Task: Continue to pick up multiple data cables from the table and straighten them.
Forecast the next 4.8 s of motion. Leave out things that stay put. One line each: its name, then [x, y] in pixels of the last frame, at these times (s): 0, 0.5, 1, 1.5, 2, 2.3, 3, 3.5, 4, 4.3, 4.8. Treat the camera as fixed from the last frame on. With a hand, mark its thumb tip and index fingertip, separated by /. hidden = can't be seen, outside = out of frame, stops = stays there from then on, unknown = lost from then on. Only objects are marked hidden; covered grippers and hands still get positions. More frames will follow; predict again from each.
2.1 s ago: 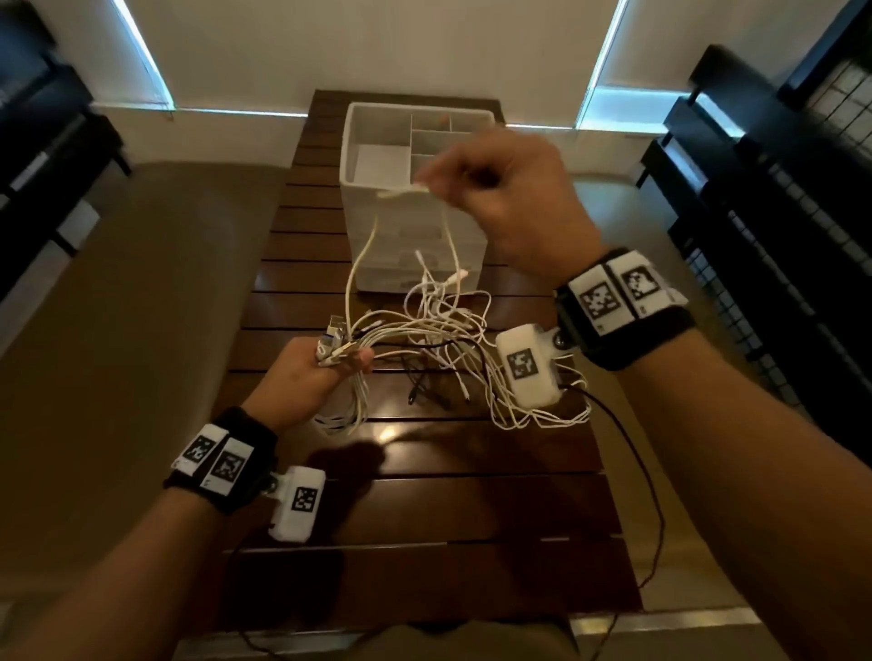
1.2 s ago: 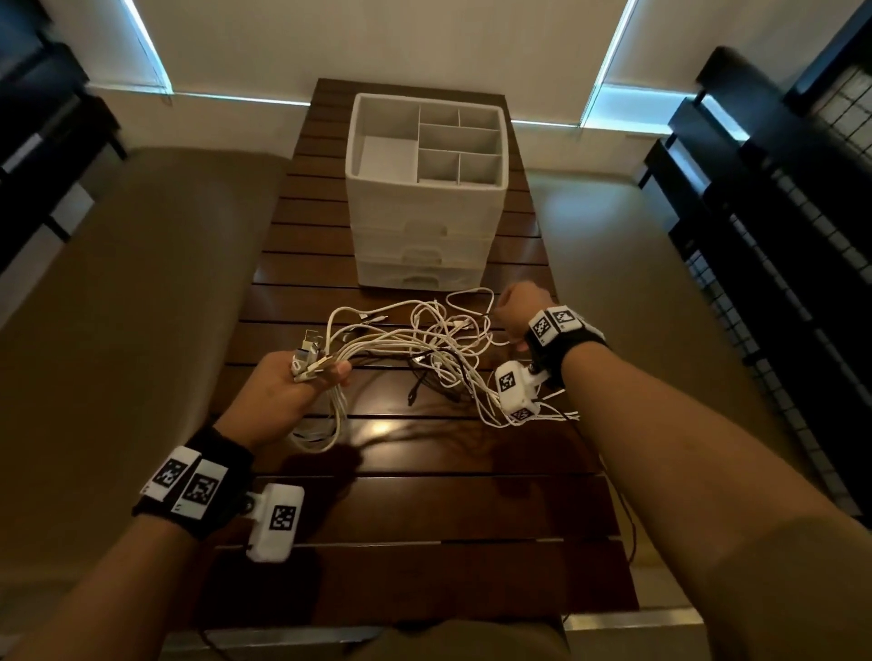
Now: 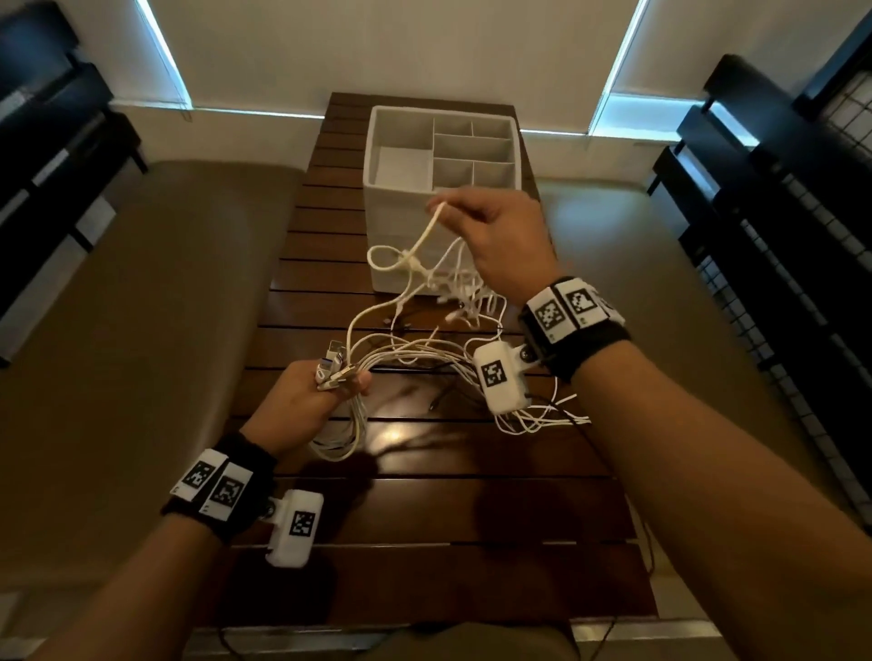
bundle of white data cables: [402, 350] [400, 356] [411, 371] [416, 371] [406, 376] [401, 377] [410, 382] [410, 397] [400, 394] [404, 392] [342, 368]
left hand: [366, 375]/[369, 391] [368, 380]/[359, 403] [368, 393]/[368, 414] [374, 382]/[348, 394] [401, 295]/[400, 322] [351, 275]/[372, 295] [355, 275]/[368, 314] [366, 283]/[390, 312] [287, 276]/[325, 310] [180, 265]/[225, 326] [289, 230]/[286, 317]
right hand: [445, 199]/[435, 193] [461, 209]/[452, 196] [473, 205]/[469, 204] [464, 216]/[458, 252] [413, 281]/[376, 241] [403, 313]/[390, 290] [439, 275]/[430, 279] [395, 349]/[374, 316] [491, 272]/[500, 292] [580, 347]/[589, 348] [325, 385]/[330, 381]

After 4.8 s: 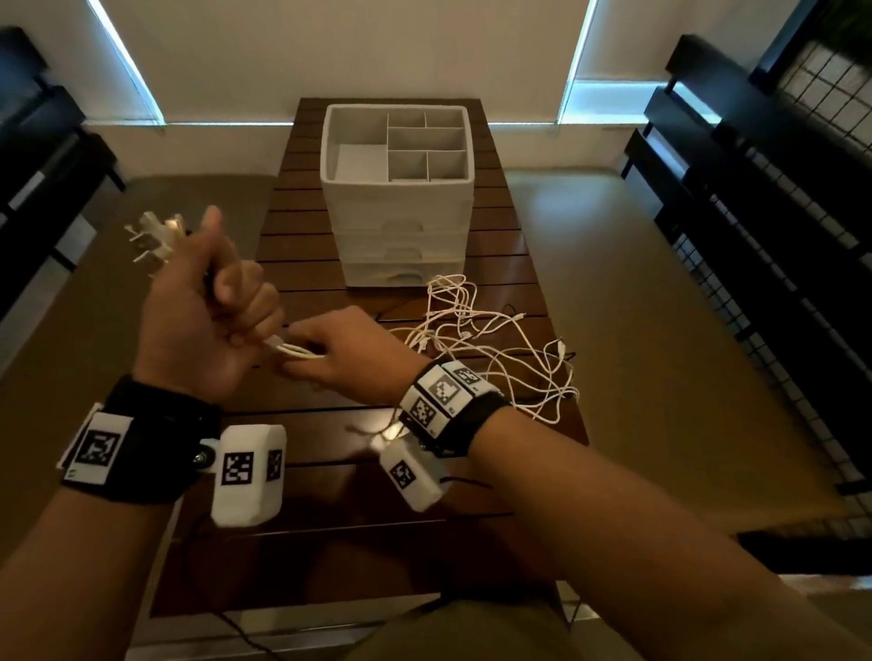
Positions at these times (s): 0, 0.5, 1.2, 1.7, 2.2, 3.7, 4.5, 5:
bundle of white data cables: [293, 349] [342, 344] [357, 362] [360, 379] [356, 413] [349, 401] [330, 373] [359, 368]
white data cable: hidden [396, 353] [396, 353] [396, 353] [396, 353] [377, 230] [317, 343] hidden
left hand: [226, 218]/[227, 299] [187, 233]/[171, 308] [190, 284]/[170, 328] [171, 266]/[160, 324] [217, 290]/[196, 337] [264, 294]/[283, 330] [325, 270]/[301, 296] [345, 280]/[322, 302]
right hand: [282, 368]/[286, 364] [435, 326]/[447, 327] [519, 348]/[533, 356] [501, 423]/[514, 392] [450, 433]/[449, 449] [358, 279]/[362, 280] [365, 370]/[352, 373] [344, 221]/[331, 221]

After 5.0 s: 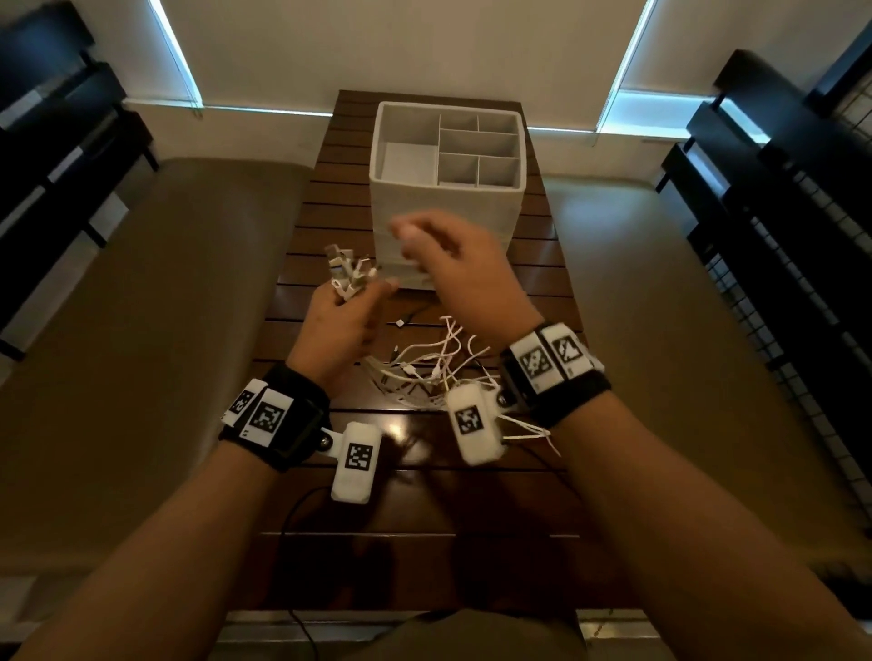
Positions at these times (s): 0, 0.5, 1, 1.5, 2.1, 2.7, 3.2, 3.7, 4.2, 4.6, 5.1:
bundle of white data cables: [406, 379] [400, 373] [374, 360] [403, 418] [413, 413] [405, 419] [344, 367] [382, 405] [423, 429] [418, 417] [411, 409]
white data cable: hidden hidden hidden [425, 331] [392, 317] hidden hidden hidden hidden hidden hidden
white data cable: [510, 349] [510, 349] [510, 349] [510, 349] [510, 349] [510, 349] [510, 349] [510, 349] [487, 348] [460, 341] [442, 317]
left hand: [397, 286]/[375, 309] [386, 259]/[398, 259] [252, 225]/[212, 271] [328, 294]/[300, 317] [382, 314]/[355, 334] [296, 294]/[271, 344] [303, 268]/[283, 321] [334, 297]/[300, 331] [335, 328]/[300, 356] [336, 312]/[307, 350] [386, 295]/[377, 313]
right hand: [407, 229]/[391, 226] [357, 242]/[351, 215] [432, 357]/[461, 365] [450, 250]/[459, 282] [433, 277]/[440, 288] [524, 388]/[524, 378] [337, 382]/[364, 393] [388, 431]/[432, 435] [538, 351]/[541, 360] [492, 274]/[495, 288] [442, 241]/[450, 215]

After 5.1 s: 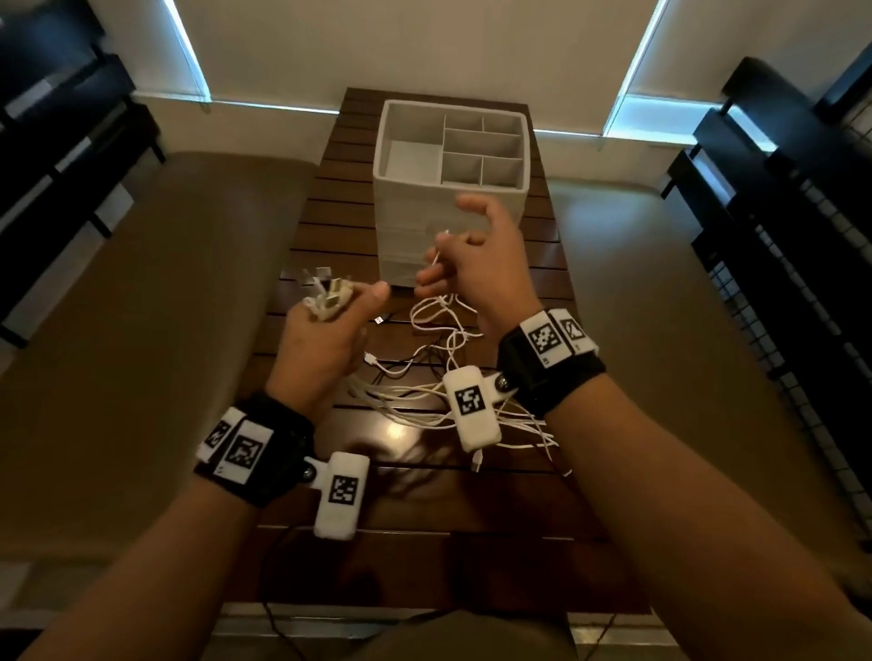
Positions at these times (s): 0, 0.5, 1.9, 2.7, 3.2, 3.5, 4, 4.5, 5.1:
bundle of white data cables: [406, 405] [416, 388] [400, 399] [398, 392] [406, 399] [412, 415] [416, 414] [416, 425] [418, 418]
white data cable: [439, 313] [425, 317] hidden hidden [400, 342] [378, 319] [389, 285] [412, 315] [414, 327]
left hand: [384, 292]/[375, 308] [390, 279]/[400, 295] unknown
right hand: [443, 239]/[451, 213] [433, 278]/[436, 285] [306, 288]/[333, 318] [336, 231]/[324, 248] [418, 333]/[434, 340] [397, 301]/[411, 308] [426, 273]/[437, 282] [419, 254]/[431, 260] [395, 279]/[403, 284]

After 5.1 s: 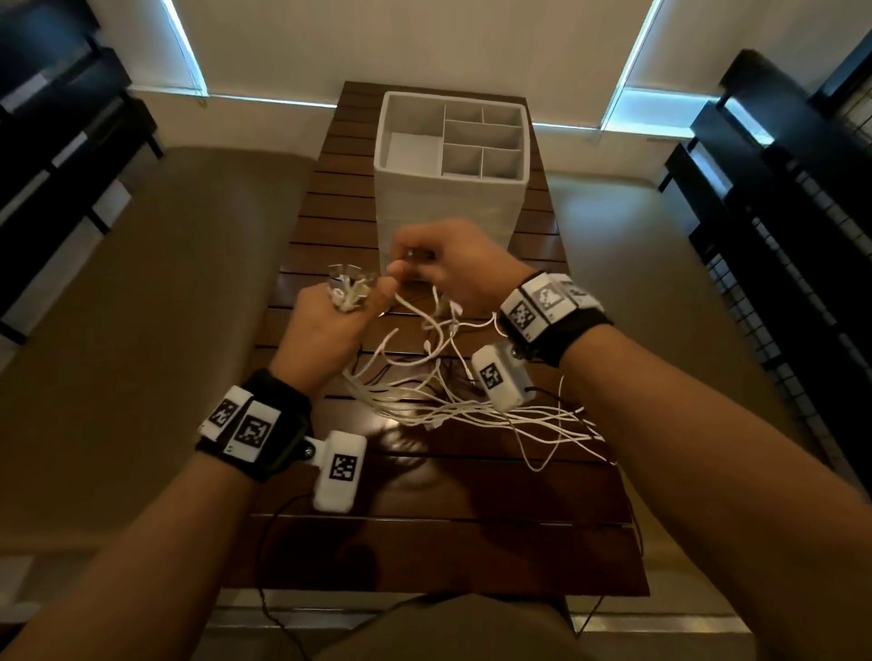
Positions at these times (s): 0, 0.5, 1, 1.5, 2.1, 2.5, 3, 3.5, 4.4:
bundle of white data cables: [422, 403] [412, 396] [407, 392] [401, 394] [405, 395] [399, 387] [402, 384] stops
white data cable: [420, 311] [390, 274] [406, 289] [399, 304] [373, 313] [372, 323] [464, 328] [469, 339] hidden
left hand: [392, 282]/[385, 316] [339, 284]/[312, 320] [316, 279]/[294, 314] [292, 281]/[272, 319] [342, 287]/[328, 319] [358, 271]/[363, 307] [281, 252]/[297, 294] [295, 250]/[281, 297] [306, 257]/[293, 300]
right hand: [398, 268]/[406, 273] [443, 276]/[443, 286] [490, 301]/[489, 299] [517, 305]/[515, 305] [429, 293]/[441, 248] [389, 301]/[376, 293] [522, 288]/[505, 290] [520, 324]/[517, 317] [487, 354]/[484, 328]

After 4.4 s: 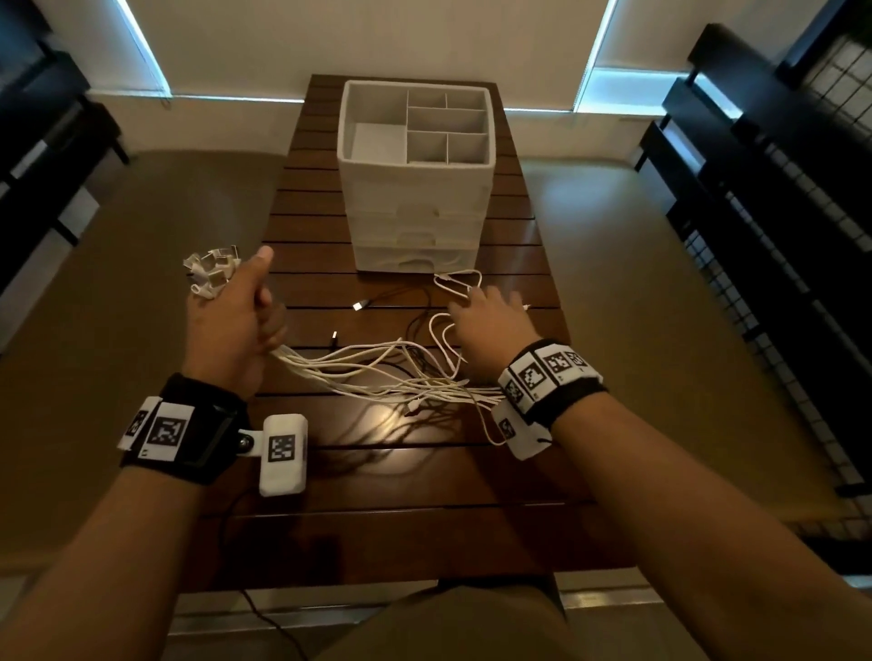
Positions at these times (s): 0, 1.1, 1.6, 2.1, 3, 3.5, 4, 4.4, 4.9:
bundle of white data cables: [381, 376] [375, 389] [354, 418] [365, 426] [354, 394] [360, 383] [367, 387] [333, 348] [355, 345]
black data cable: [409, 313] [409, 313] [409, 313] [332, 346] [110, 259] [130, 275] hidden hidden hidden
left hand: [265, 253]/[255, 298] [293, 285]/[262, 320] [301, 327]/[284, 355] [326, 327]/[324, 353] [345, 299]/[327, 325] [351, 287]/[331, 315] [360, 310]/[352, 286] [308, 249]/[273, 289] [264, 268]/[227, 299]
right hand: [463, 341]/[459, 316] [429, 416]/[435, 371] [375, 366]/[366, 343] [371, 389]/[364, 362] [364, 368]/[364, 367] [381, 361]/[368, 351] [298, 260]/[292, 263] [323, 374]/[349, 373] [396, 352]/[432, 345]

